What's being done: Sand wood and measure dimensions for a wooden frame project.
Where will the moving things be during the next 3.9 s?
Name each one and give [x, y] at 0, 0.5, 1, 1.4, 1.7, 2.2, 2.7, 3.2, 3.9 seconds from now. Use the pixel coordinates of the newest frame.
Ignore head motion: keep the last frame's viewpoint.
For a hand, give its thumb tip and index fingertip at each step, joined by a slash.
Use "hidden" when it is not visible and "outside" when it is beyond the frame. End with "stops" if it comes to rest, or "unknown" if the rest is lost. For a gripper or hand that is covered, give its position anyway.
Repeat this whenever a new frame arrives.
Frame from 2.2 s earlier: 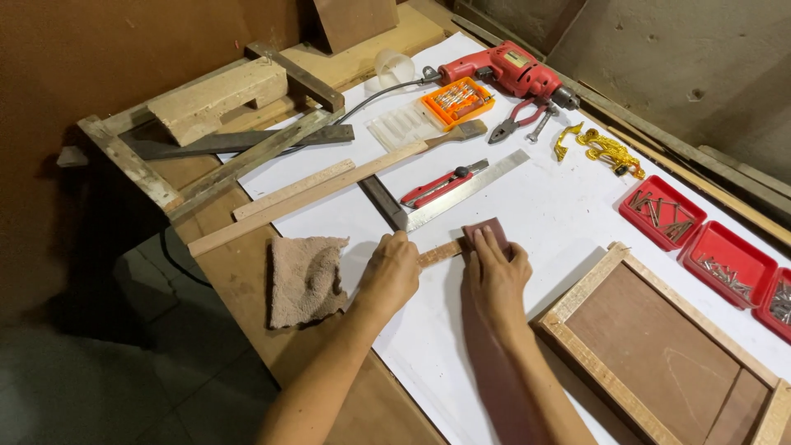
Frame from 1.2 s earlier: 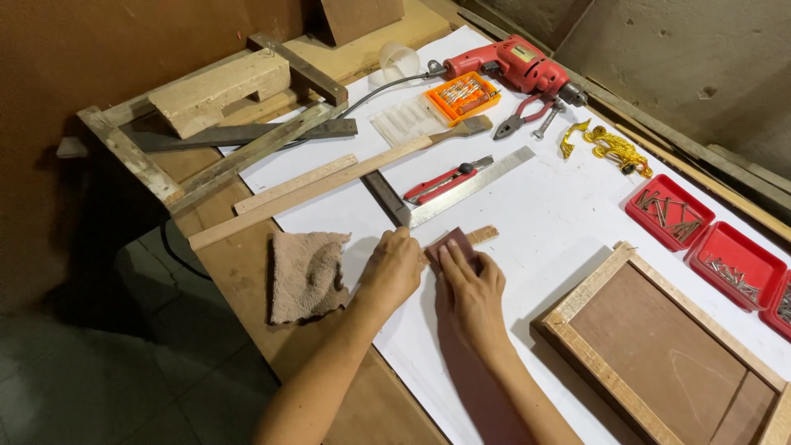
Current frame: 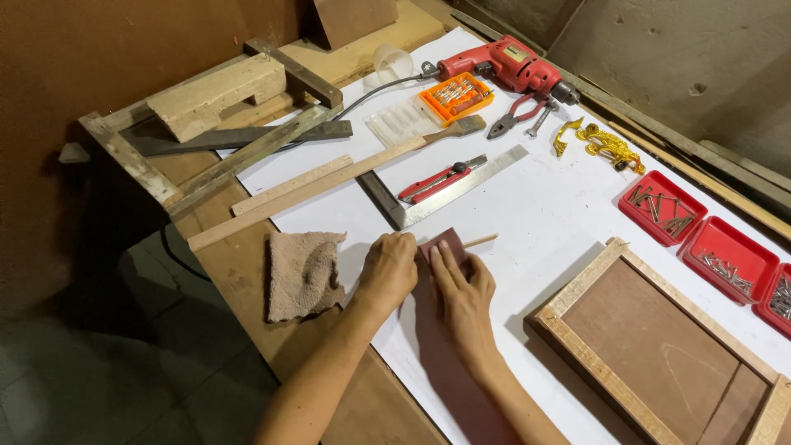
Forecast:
maroon sandpaper block: [442, 250] [489, 232] [444, 254] [448, 254] [469, 252] [463, 258] [473, 272] [480, 262] [454, 242]
short thin wood strip: [470, 244] [451, 250] [474, 251] [475, 250] [441, 260] [437, 253] [426, 240] [449, 239] [477, 270]
left hand: [410, 257]/[410, 254] [414, 260]/[410, 255] [413, 268]/[410, 266] [412, 269]/[409, 268] [410, 267]/[409, 270] [418, 258]/[426, 259] [474, 271]/[461, 236] [484, 290]/[471, 259] [456, 263]/[458, 240]
right hand: [437, 284]/[433, 250] [474, 255]/[478, 228] [435, 287]/[435, 257] [447, 282]/[445, 252] [458, 278]/[460, 251] [445, 280]/[456, 252] [493, 302]/[502, 256] [494, 297]/[517, 258] [496, 318]/[498, 291]

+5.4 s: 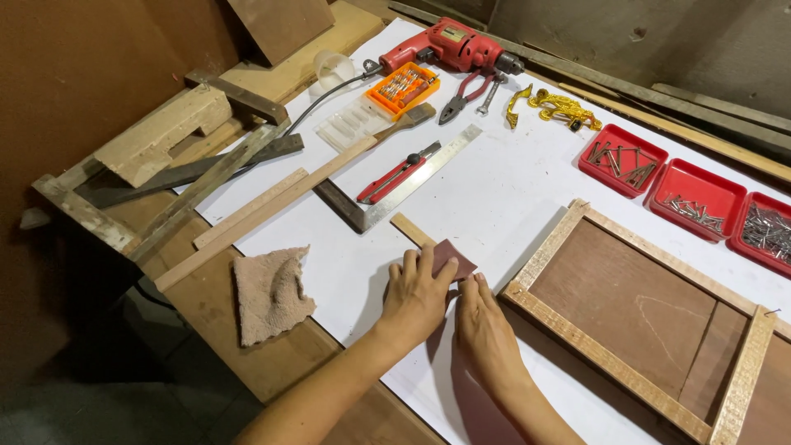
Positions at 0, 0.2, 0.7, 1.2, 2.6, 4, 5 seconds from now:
maroon sandpaper block: [449, 263] [422, 241] [439, 259] [401, 229] [396, 232] [395, 240] [416, 259]
short thin wood strip: [420, 239] [442, 258] [418, 237] [431, 253] [423, 259] [425, 268] [434, 276]
left hand: [444, 287]/[449, 261] [422, 269]/[427, 242] [432, 280]/[440, 255] [409, 252]/[404, 225] [395, 257]/[399, 225] [394, 262]/[400, 238] [411, 284]/[421, 259]
right hand: [469, 306]/[465, 289] [471, 305]/[471, 277] [463, 307]/[466, 280] [465, 293]/[463, 281] [460, 287]/[457, 267] [464, 324]/[456, 290] [463, 330]/[458, 292]

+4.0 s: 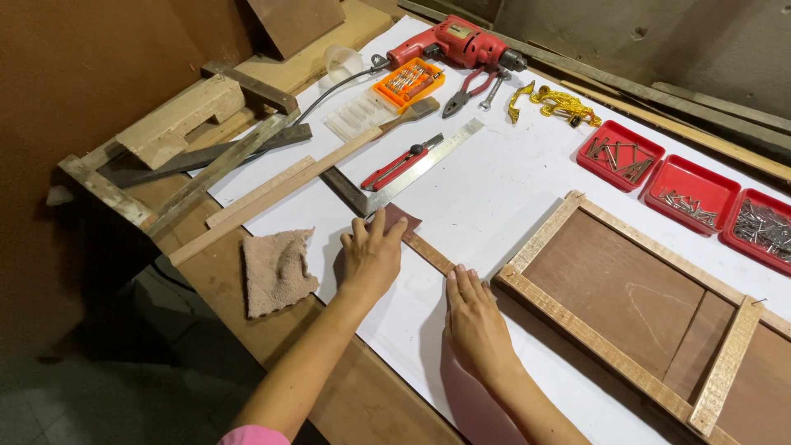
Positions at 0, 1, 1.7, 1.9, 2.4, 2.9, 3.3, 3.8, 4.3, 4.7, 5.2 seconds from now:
maroon sandpaper block: [398, 224] [418, 242] [397, 230] [395, 227] [401, 232] [393, 230] [406, 235] [459, 286] [472, 329] [462, 342] [462, 342]
short thin wood strip: [425, 251] [434, 259] [425, 252] [424, 252] [423, 253] [418, 257] [424, 254] [417, 251] [417, 251] [419, 253] [413, 238]
left hand: [396, 244]/[403, 222] [412, 265]/[422, 242] [395, 253]/[402, 230] [395, 250]/[400, 227] [398, 253]/[403, 229] [389, 254]/[396, 230] [399, 262]/[400, 234] [446, 319]/[452, 292] [465, 373]/[470, 339] [433, 302]/[444, 279] [416, 255]/[422, 239]
right hand: [461, 305]/[455, 273] [460, 311]/[457, 274] [460, 308]/[455, 276] [456, 303]/[456, 277] [449, 279]/[449, 273] [457, 287]/[440, 268] [453, 282]/[449, 252] [494, 333]/[493, 285] [486, 375]/[486, 335] [462, 329]/[465, 295] [447, 279]/[439, 247]

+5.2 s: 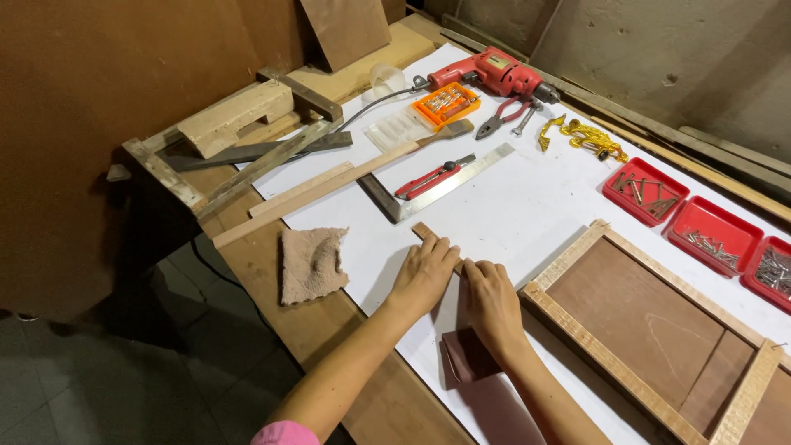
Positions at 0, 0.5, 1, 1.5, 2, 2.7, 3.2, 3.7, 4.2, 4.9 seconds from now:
short thin wood strip: [442, 248] [439, 255] [361, 211] [334, 199] [338, 203] [332, 210] stops
left hand: [447, 263]/[454, 249] [417, 256]/[426, 251] [341, 218]/[346, 207] [323, 208]/[323, 199] [324, 212]/[325, 206] [366, 216]/[363, 200] [462, 257]/[463, 243] [584, 327]/[585, 317] [692, 426]/[687, 415] outside
right hand: [474, 290]/[469, 258] [466, 269]/[444, 244] [384, 215]/[354, 199] [349, 209]/[324, 186] [347, 218]/[326, 186] [377, 222]/[367, 195] [469, 271]/[470, 235] [586, 345]/[600, 312] [688, 437]/[708, 411] outside

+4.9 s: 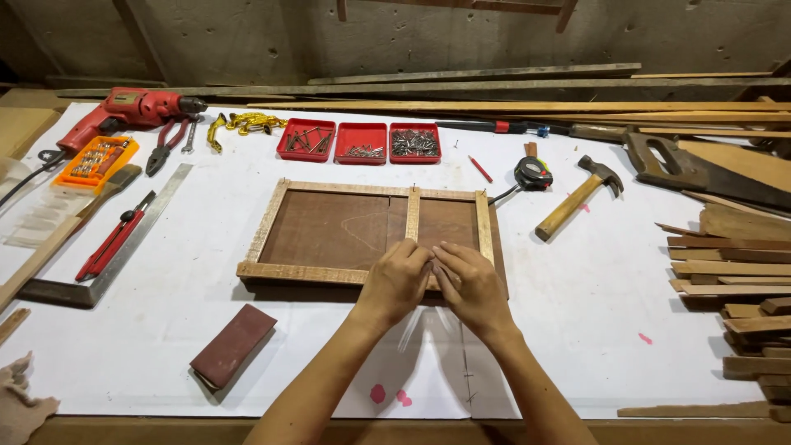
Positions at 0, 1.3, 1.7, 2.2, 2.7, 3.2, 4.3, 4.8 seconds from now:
red pencil: [481, 169] hidden [488, 164] [419, 205] [381, 243] hidden [364, 246] [364, 246]
black tape measure: [533, 173] [533, 173] [533, 173] [533, 173] [533, 173] [533, 173] [533, 173] [550, 174]
left hand: [429, 263]/[427, 260] [480, 167]/[481, 167] [478, 155]/[482, 155] [405, 201]/[410, 201] [366, 241]/[368, 239] [363, 245]/[367, 246] [537, 209]/[539, 208] [551, 178]/[560, 160]
right hand: [437, 267]/[435, 248] [496, 171]/[492, 167] [494, 161]/[491, 156] [427, 207]/[422, 198] [377, 250]/[384, 245] [380, 253]/[381, 247] [552, 211]/[553, 205] [561, 177]/[570, 159]

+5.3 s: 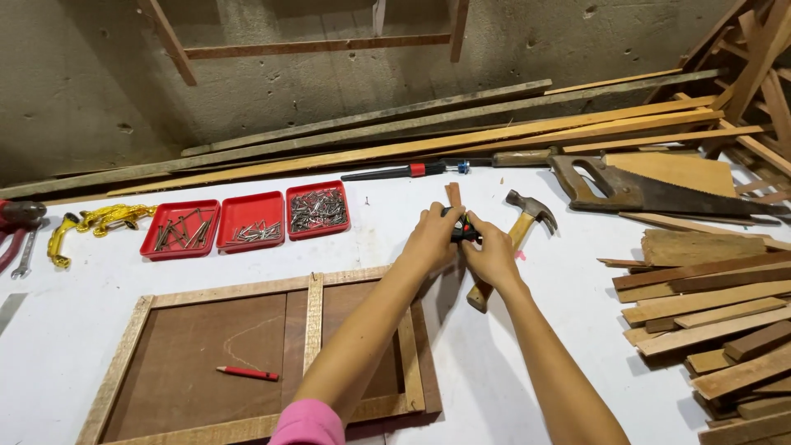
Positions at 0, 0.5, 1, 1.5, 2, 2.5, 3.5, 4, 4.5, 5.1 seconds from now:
red pencil: [247, 372] [247, 372] [247, 372] [247, 372] [247, 372] [268, 384] [316, 412] [316, 411] [318, 418] [318, 430]
black tape measure: [462, 227] [423, 288] [360, 435] outside outside stops
left hand: [450, 248]/[462, 209] [416, 324]/[421, 269] outside/[343, 427] outside outside/[264, 423] [241, 392]/[249, 386] [295, 439]/[291, 433] [298, 433]/[300, 414] [303, 431]/[306, 417] outside/[301, 427]
right hand: [465, 243]/[470, 210] [423, 321]/[431, 268] outside/[358, 416] outside outside/[268, 418] [269, 396]/[272, 382] [326, 444]/[327, 424] [330, 434]/[326, 412] [330, 432]/[325, 411] outside/[328, 421]

